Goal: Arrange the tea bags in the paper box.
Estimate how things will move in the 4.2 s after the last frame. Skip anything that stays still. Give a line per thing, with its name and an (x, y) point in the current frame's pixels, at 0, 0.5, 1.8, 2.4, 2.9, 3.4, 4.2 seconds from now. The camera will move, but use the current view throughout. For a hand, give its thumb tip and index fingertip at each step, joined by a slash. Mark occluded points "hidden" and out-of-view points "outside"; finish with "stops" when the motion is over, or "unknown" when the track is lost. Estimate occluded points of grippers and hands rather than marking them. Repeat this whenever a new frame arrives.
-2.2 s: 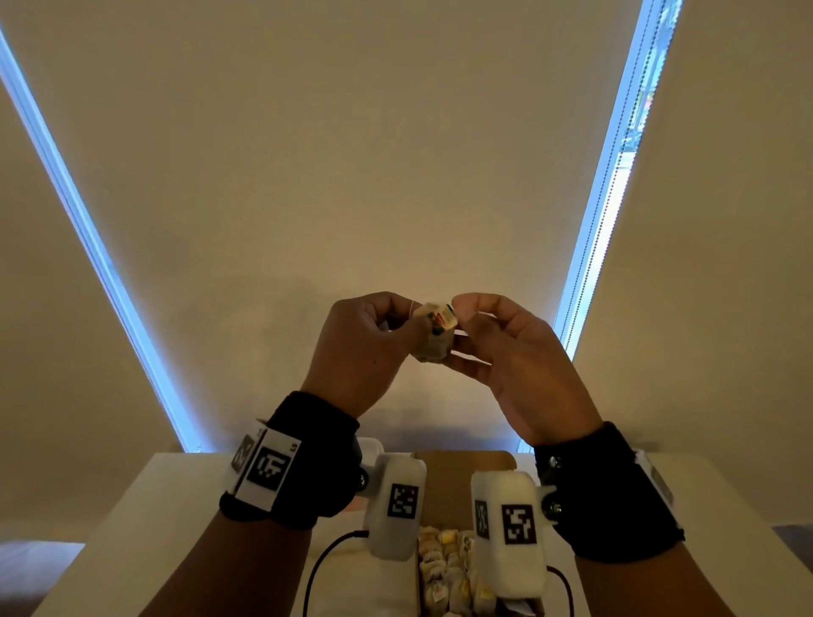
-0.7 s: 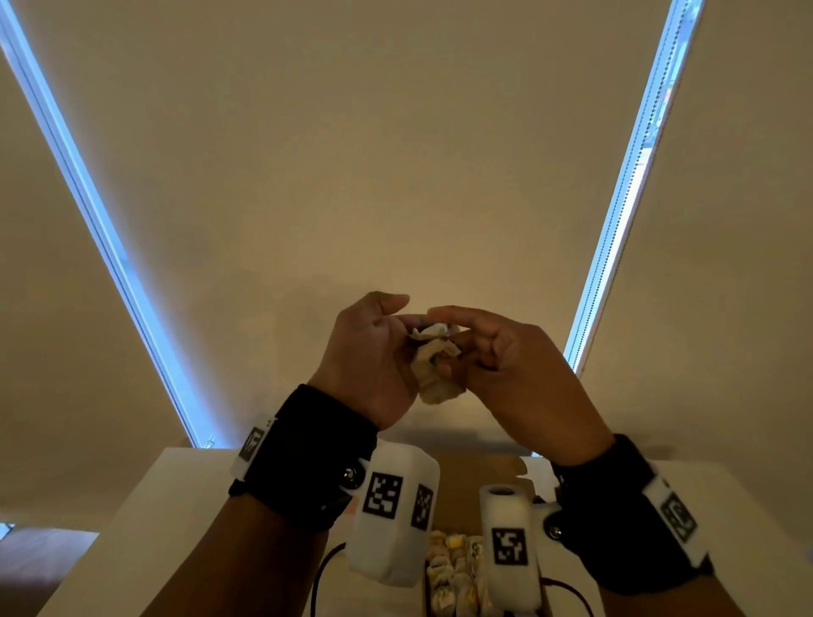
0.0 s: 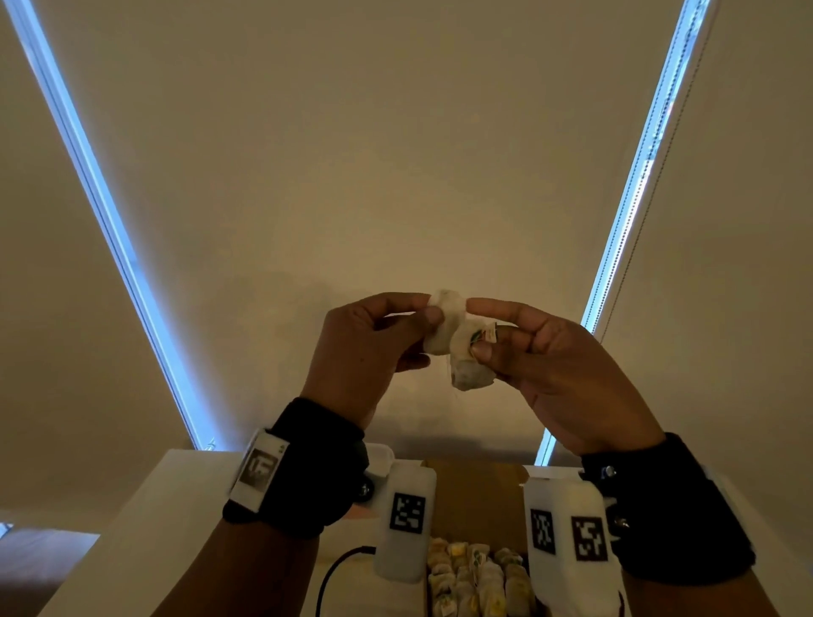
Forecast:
tea bag with green and red tag: (465, 346) (478, 336) (544, 514) outside outside (531, 599) (526, 611)
left hand: (431, 313)/(437, 303) (446, 318)/(463, 304) (558, 542)/(544, 489) outside/(527, 615) outside/(524, 615) (516, 579)/(512, 578) outside
right hand: (487, 347)/(470, 306) (489, 337)/(507, 312) (551, 532)/(539, 501) outside/(575, 603) outside/(571, 608) (539, 606)/(529, 588) outside

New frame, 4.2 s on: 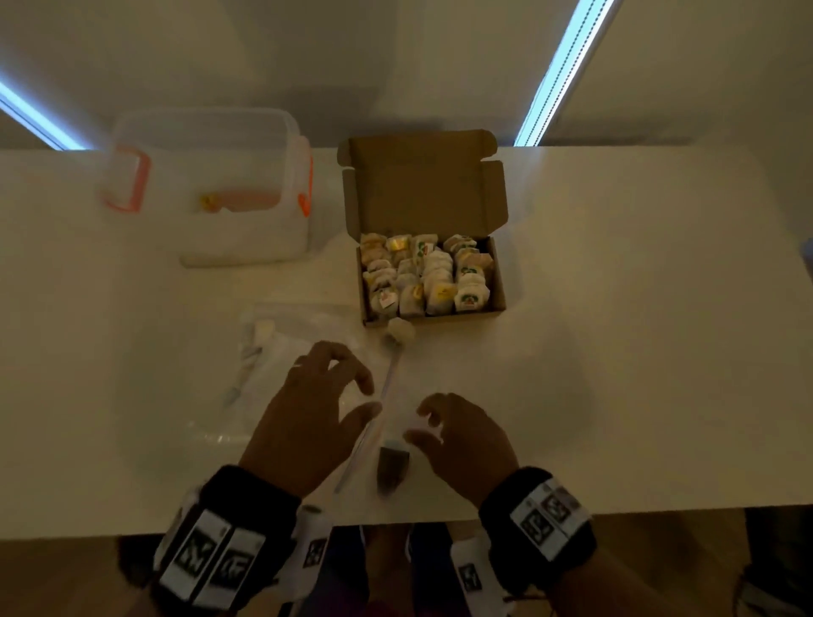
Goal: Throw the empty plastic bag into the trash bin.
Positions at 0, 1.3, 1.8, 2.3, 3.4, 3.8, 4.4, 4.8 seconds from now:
clear plastic zip bag: (295, 375) (303, 378) (275, 361) (248, 380) (326, 401) (324, 406) (280, 395) (265, 407)
bunch of tea bags: hidden hidden hidden hidden hidden hidden (320, 391) (361, 384)
small white tea bag: (400, 332) (432, 327) hidden hidden hidden hidden hidden hidden
left hand: (379, 409)/(369, 394) (317, 408)/(333, 399) (205, 385)/(247, 339) (183, 405)/(195, 332) (241, 358)/(251, 365) (243, 354)/(250, 363) (189, 347)/(202, 351) (167, 356)/(179, 360)
right hand: (407, 430)/(418, 414) (425, 323)/(426, 329) (296, 390)/(248, 372) (272, 398)/(251, 354) unknown

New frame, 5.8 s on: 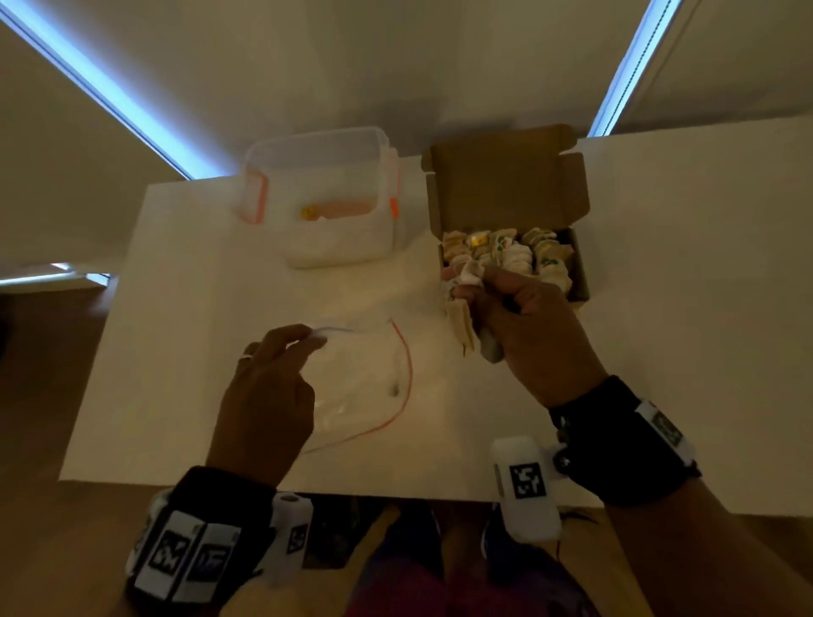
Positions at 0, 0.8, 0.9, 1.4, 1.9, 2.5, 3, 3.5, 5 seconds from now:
clear plastic zip bag: (346, 384) (340, 380) (344, 378) (345, 366) (360, 382) (337, 351) (173, 360) stops
bunch of tea bags: (467, 309) (491, 203) (485, 213) (411, 334) (386, 375) (441, 319) (426, 182) (457, 40) (338, 12)
left hand: (287, 387)/(320, 344) (357, 389)/(365, 372) (338, 379)/(350, 356) (349, 374)/(360, 347) (329, 374)/(333, 342) (309, 377)/(315, 329) (434, 209)/(401, 122) outside outside
right hand: (466, 282)/(450, 270) (487, 155)/(436, 120) (490, 173)/(437, 159) (361, 367)/(362, 359) (387, 369)/(375, 378) (443, 301)/(425, 297) (437, 134)/(397, 152) outside outside

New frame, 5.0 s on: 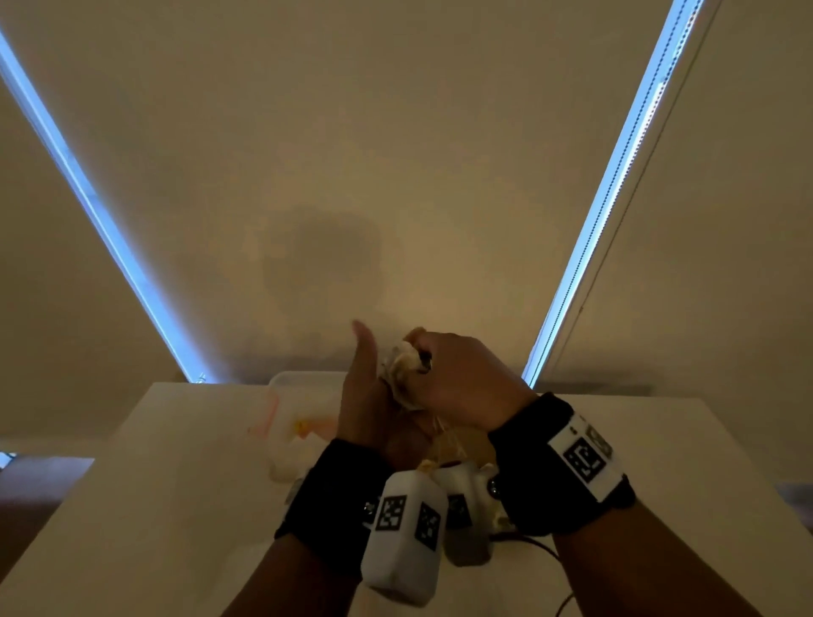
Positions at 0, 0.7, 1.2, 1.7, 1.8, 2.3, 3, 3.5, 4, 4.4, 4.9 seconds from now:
bunch of tea bags: (404, 373) (413, 392) (394, 387) (394, 408) (384, 411) (368, 448) (358, 417) (400, 360) (387, 326) (397, 285) (392, 216)
tea bag with pale tag: hidden hidden (445, 581) (445, 581) (445, 581) (452, 572) (447, 468) (457, 368) (456, 352) (456, 321) (456, 243)
left hand: (374, 326)/(440, 334) (416, 363)/(450, 358) (414, 385)/(426, 365) (421, 402)/(422, 392) (407, 408)/(406, 397) (383, 446)/(384, 424) (404, 430)/(397, 412) (454, 386)/(443, 364) (436, 328)/(437, 339) (444, 281)/(443, 296) (434, 216)/(435, 234)
right hand: (396, 366)/(401, 355) (423, 398)/(417, 361) (412, 414)/(414, 352) (438, 404)/(445, 386) (464, 446)/(467, 447) (451, 568)/(474, 597) (456, 471)/(465, 474) (451, 340)/(443, 341) (461, 315)/(456, 323) (471, 300)/(464, 317) (490, 295)/(458, 316)

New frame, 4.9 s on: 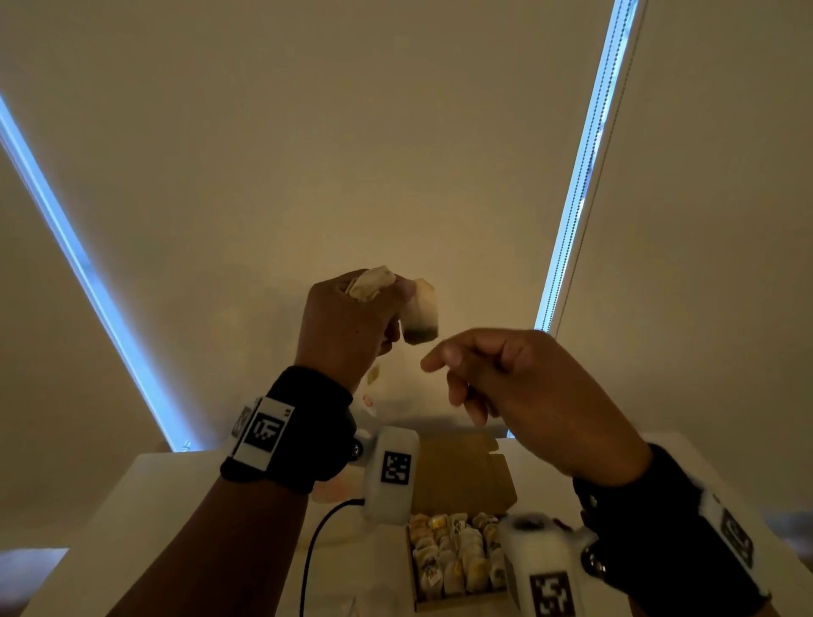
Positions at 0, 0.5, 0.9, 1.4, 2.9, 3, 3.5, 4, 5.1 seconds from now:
bunch of tea bags: (371, 288) (366, 251) (391, 275) (400, 278) (356, 298) (380, 298) (369, 271) (384, 256) (378, 310)
tea bag with pale tag: (419, 312) (434, 272) (447, 309) (443, 304) (454, 318) (449, 325) (440, 266) (446, 241) (443, 298)
left hand: (405, 286)/(407, 300) (402, 247)/(413, 256) (433, 275)/(432, 288) (422, 276)/(429, 297) (400, 297)/(400, 305) (429, 304)/(415, 316) (407, 273)/(416, 277) (423, 247)/(422, 261) (409, 310)/(422, 323)
right hand: (452, 349)/(428, 367) (464, 371)/(433, 385) (470, 307)/(454, 326) (452, 282)/(423, 299) (454, 297)/(448, 310) (442, 301)/(436, 317) (431, 266)/(445, 263) (432, 254)/(429, 252) (444, 318)/(442, 306)

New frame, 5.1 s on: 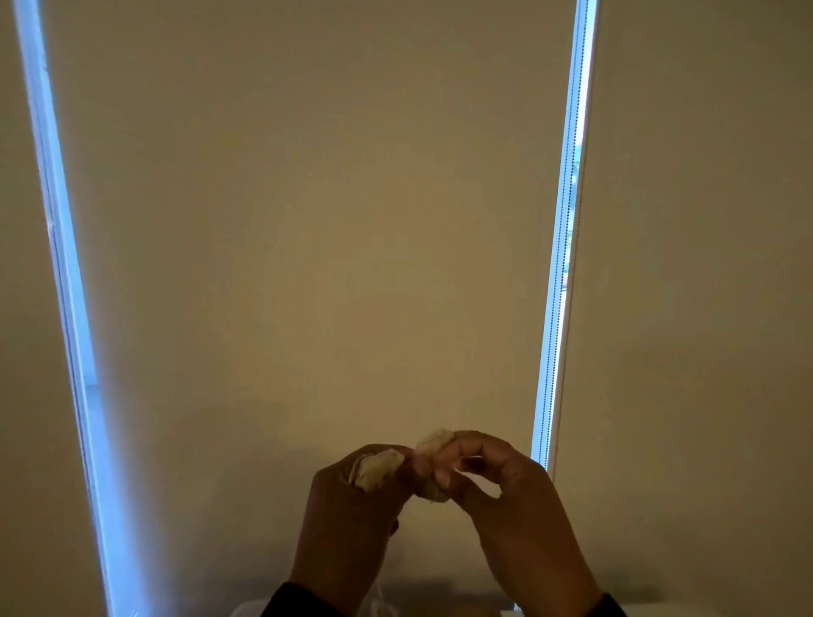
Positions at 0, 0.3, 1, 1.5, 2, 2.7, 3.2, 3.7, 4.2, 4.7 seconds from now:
bunch of tea bags: (376, 469) (393, 500) outside outside outside outside (402, 570) (398, 574) (400, 592) (373, 614)
tea bag with pale tag: (434, 466) (451, 491) outside outside outside outside stops
tea bag with yellow tag: hidden hidden hidden hidden hidden (434, 598) (437, 515) (431, 489) (463, 458) (536, 430)
left hand: (404, 468)/(416, 485) (429, 495)/(438, 501) outside outside outside (419, 575)/(442, 593) (406, 542)/(431, 544) (435, 562)/(436, 552) (416, 553)/(446, 543) (396, 572)/(414, 555)
right hand: (436, 480)/(433, 471) (438, 517)/(435, 477) outside outside outside (425, 609)/(432, 584) (454, 506)/(449, 502) (450, 477)/(445, 475) (468, 462)/(461, 462) (531, 431)/(529, 423)

